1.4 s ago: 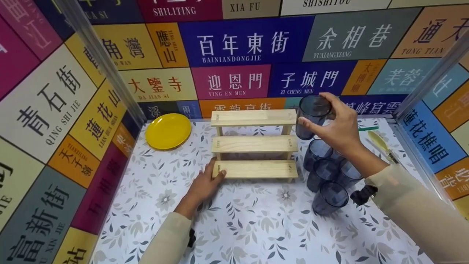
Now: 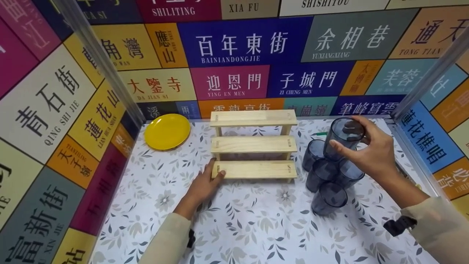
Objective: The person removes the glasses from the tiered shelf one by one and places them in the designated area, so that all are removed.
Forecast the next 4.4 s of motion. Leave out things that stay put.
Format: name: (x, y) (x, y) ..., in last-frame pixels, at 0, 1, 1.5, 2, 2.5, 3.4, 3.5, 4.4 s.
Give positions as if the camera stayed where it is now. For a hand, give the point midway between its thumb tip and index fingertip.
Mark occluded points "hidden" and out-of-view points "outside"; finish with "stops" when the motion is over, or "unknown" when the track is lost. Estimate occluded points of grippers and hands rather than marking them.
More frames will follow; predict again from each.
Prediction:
dark blue translucent glass: (343, 138) (357, 153) (362, 162) (367, 172) (369, 179) (362, 190) (362, 191) (357, 195)
right hand: (343, 128) (359, 144) (364, 151) (368, 160) (369, 170) (362, 183) (362, 184) (357, 190)

